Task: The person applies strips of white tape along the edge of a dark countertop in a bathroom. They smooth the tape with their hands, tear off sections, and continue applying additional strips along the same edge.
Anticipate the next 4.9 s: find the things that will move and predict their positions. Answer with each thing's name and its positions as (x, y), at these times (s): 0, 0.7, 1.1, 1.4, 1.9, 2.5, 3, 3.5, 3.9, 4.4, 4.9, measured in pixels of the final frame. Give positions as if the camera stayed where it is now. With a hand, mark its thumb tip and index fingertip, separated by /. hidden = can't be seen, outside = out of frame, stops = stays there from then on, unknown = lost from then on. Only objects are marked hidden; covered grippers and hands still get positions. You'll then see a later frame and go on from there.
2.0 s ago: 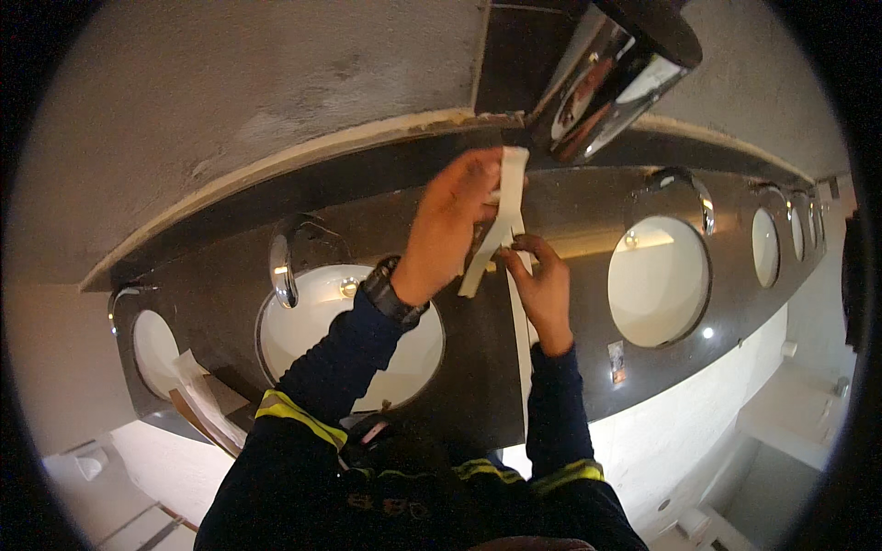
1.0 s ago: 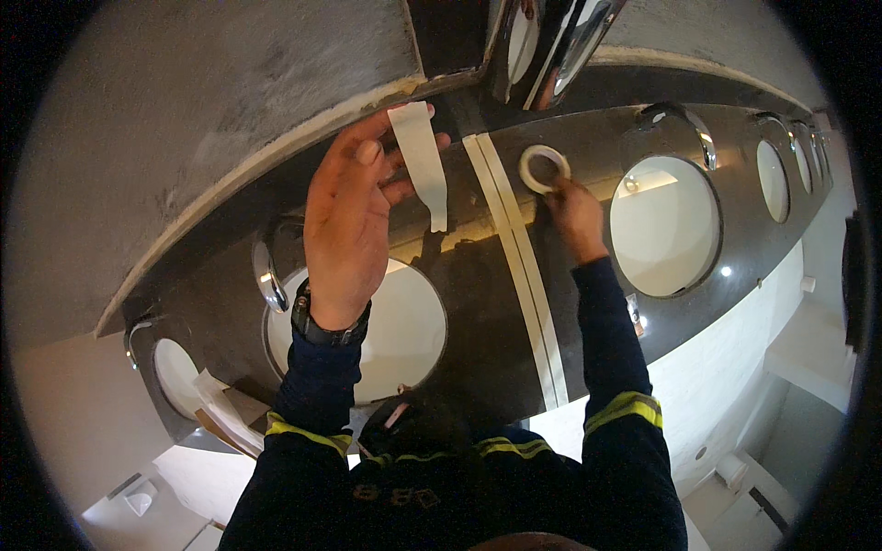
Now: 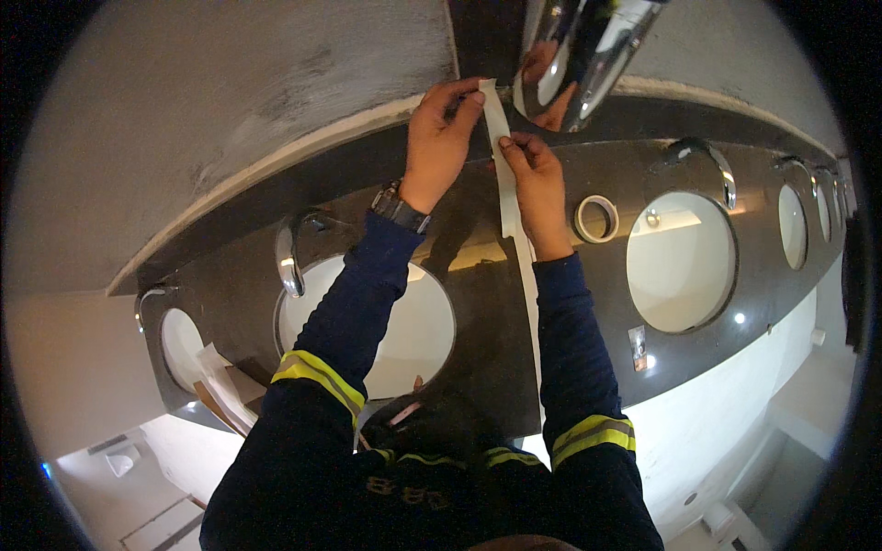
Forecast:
strip of white masking tape: (502, 149) (501, 113) (491, 111) (481, 107) (483, 106) (487, 106) (491, 111) (497, 111) (497, 110) (496, 125) (495, 124)
left hand: (478, 96)/(478, 86) (482, 80)/(484, 62) (490, 81)/(470, 43) (478, 76)/(450, 41) (488, 79)/(452, 47) (480, 74)/(456, 37) (480, 73)/(465, 42) (496, 77)/(469, 31) (476, 108)/(488, 86) (472, 117)/(480, 91) (480, 121)/(480, 96)
right hand: (501, 141)/(498, 143) (514, 134)/(520, 125) (496, 135)/(497, 124) (491, 134)/(490, 123) (491, 133)/(490, 122) (504, 137)/(504, 123) (505, 138)/(506, 125) (504, 136)/(506, 123) (505, 135)/(507, 122) (496, 144)/(506, 131) (493, 153)/(497, 144)

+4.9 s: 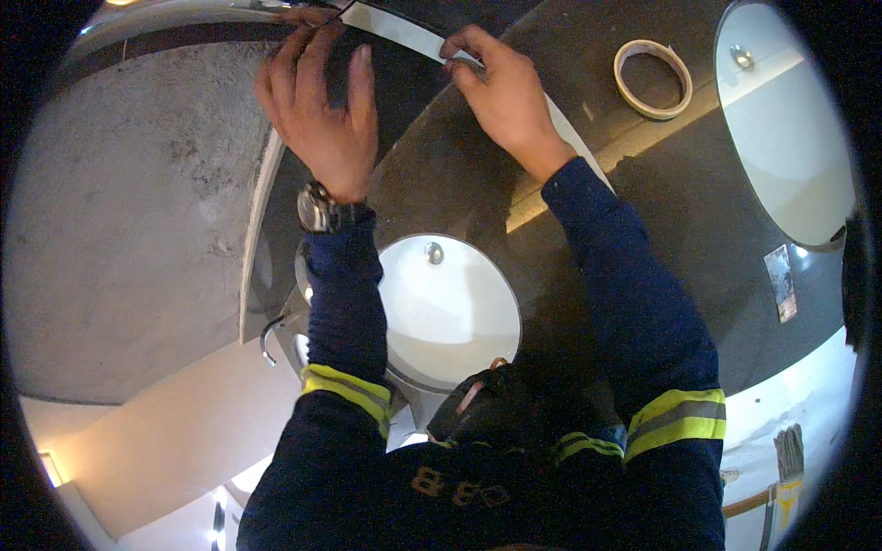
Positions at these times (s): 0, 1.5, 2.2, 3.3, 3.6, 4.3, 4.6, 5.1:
strip of white masking tape: (407, 34) (441, 35) (426, 41) (424, 41) (423, 39) (417, 35) stops
left hand: (368, 50)/(335, 31) (432, 69)/(465, 67) (414, 73)/(453, 65) (411, 76)/(448, 68) (437, 83)/(441, 75) (432, 76)/(431, 62) (421, 63)/(417, 49) (408, 57)/(402, 41)
right hand: (450, 63)/(450, 50) (487, 73)/(484, 76) (474, 69)/(475, 71) (479, 70)/(482, 72) (475, 65)/(479, 71) stops

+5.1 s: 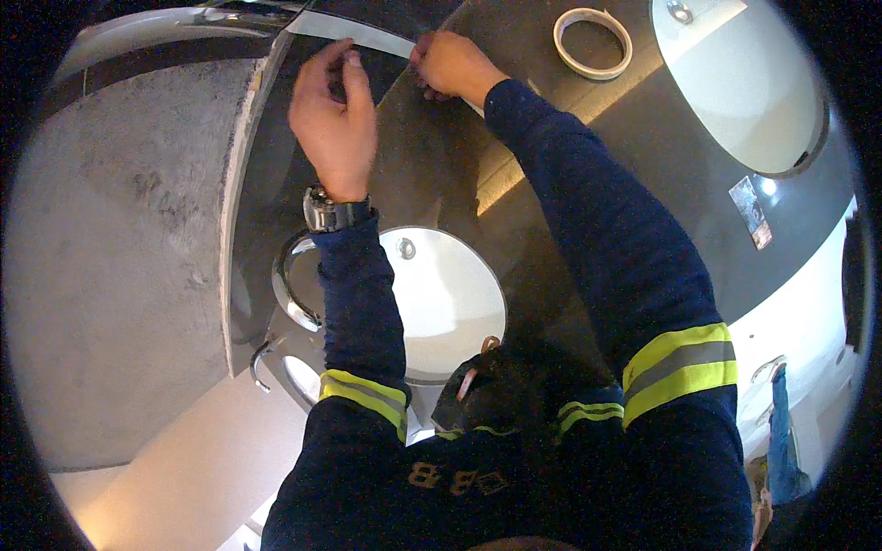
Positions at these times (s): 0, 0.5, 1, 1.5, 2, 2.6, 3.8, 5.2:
strip of white masking tape: (358, 33) (356, 35) (357, 35) (341, 42) (349, 41) (352, 40) (366, 35) (366, 35)
left hand: (354, 58)/(345, 44) (375, 92)/(372, 78) (391, 98)/(383, 80) (412, 87)/(407, 64) (423, 86)/(419, 61) (424, 93)/(416, 64) (392, 104)/(409, 47) (472, 106)/(430, 58)
right hand: (415, 59)/(416, 62) (419, 62)/(421, 62) (417, 56)/(421, 58) (456, 75)/(457, 61) (454, 74)/(448, 58) (448, 76)/(430, 53) (433, 69)/(431, 59) (588, 87)/(586, 67)

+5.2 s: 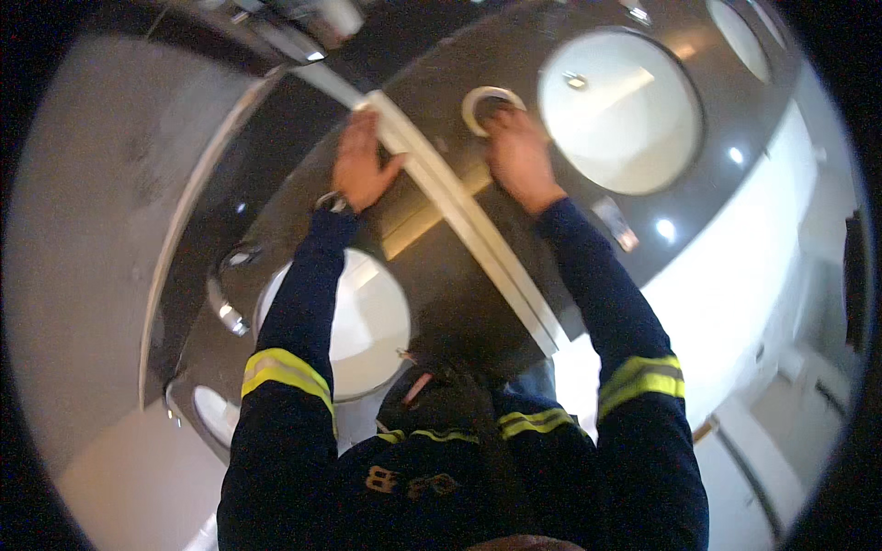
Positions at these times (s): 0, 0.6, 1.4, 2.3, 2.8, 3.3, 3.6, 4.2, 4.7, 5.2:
roll of masking tape: (492, 110) (638, 360) (732, 515) (691, 500) (669, 523) (692, 501) (700, 502) outside outside (660, 505)
left hand: (395, 153)/(371, 110) (425, 159)/(414, 124) (709, 527)/(743, 514) (686, 505)/(679, 507) (645, 512)/(634, 508) outside outside outside outside (652, 415)/(566, 421)
right hand: (486, 140)/(488, 125) (594, 366)/(605, 349) (737, 501)/(739, 492) (699, 414)/(668, 418) (662, 479)/(639, 490) (676, 468)/(652, 472) (681, 477)/(659, 474) outside outside unknown

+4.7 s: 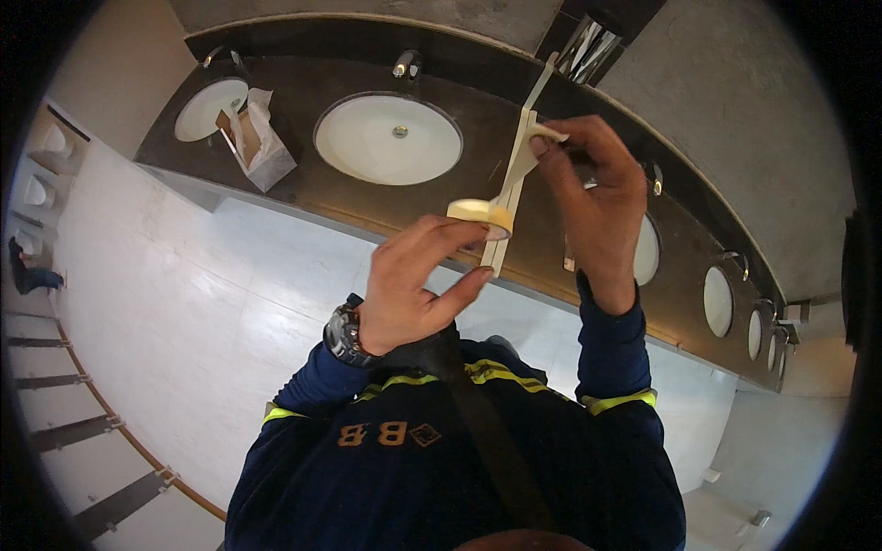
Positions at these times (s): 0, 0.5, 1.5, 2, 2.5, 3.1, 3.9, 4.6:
roll of masking tape: (480, 219) (581, 203) (538, 230) hidden hidden (430, 203) (437, 228) (437, 228)
strip of white masking tape: hidden hidden hidden hidden (553, 208) (566, 212) (569, 156) (556, 120)
left hand: (478, 268)/(476, 223) (583, 217)/(560, 166) (537, 228)/(530, 217) (558, 186)/(548, 182) (557, 183)/(549, 177) (449, 216)/(452, 197) (552, 185)/(530, 150) (553, 145)/(544, 126)
right hand: (537, 152)/(538, 137) (640, 99)/(633, 97) (581, 111)/(579, 112) (631, 152)/(636, 148) (564, 184)/(563, 187) (595, 176)/(589, 167) (581, 132)/(579, 123) (564, 88)/(562, 83)

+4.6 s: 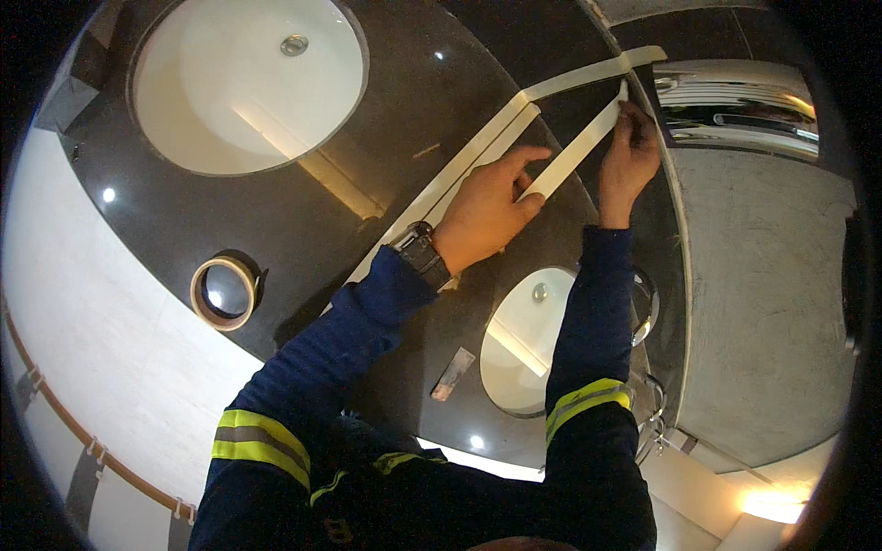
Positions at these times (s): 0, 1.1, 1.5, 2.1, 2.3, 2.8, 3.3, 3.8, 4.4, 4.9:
strip of white masking tape: (572, 156) (572, 130) (577, 131) (575, 128) (577, 129) (576, 129) (574, 130) (575, 129) (572, 128) (568, 122)
left hand: (537, 203)/(544, 157) (526, 180)/(541, 164) (524, 182)/(540, 171) (522, 178)/(538, 165) (521, 179)/(538, 166) (523, 179)/(538, 166) (527, 182)/(541, 165) (525, 180)/(539, 164) (525, 178)/(535, 161) (509, 172)/(520, 157)
right hand: (624, 113)/(623, 103) (635, 91)/(643, 83) (640, 90)/(647, 86) (643, 88)/(647, 81) (641, 88)/(647, 80) (640, 83)/(647, 77) (639, 83)/(645, 77) (640, 98)/(641, 86) (639, 100)/(639, 78) (615, 107)/(623, 92)

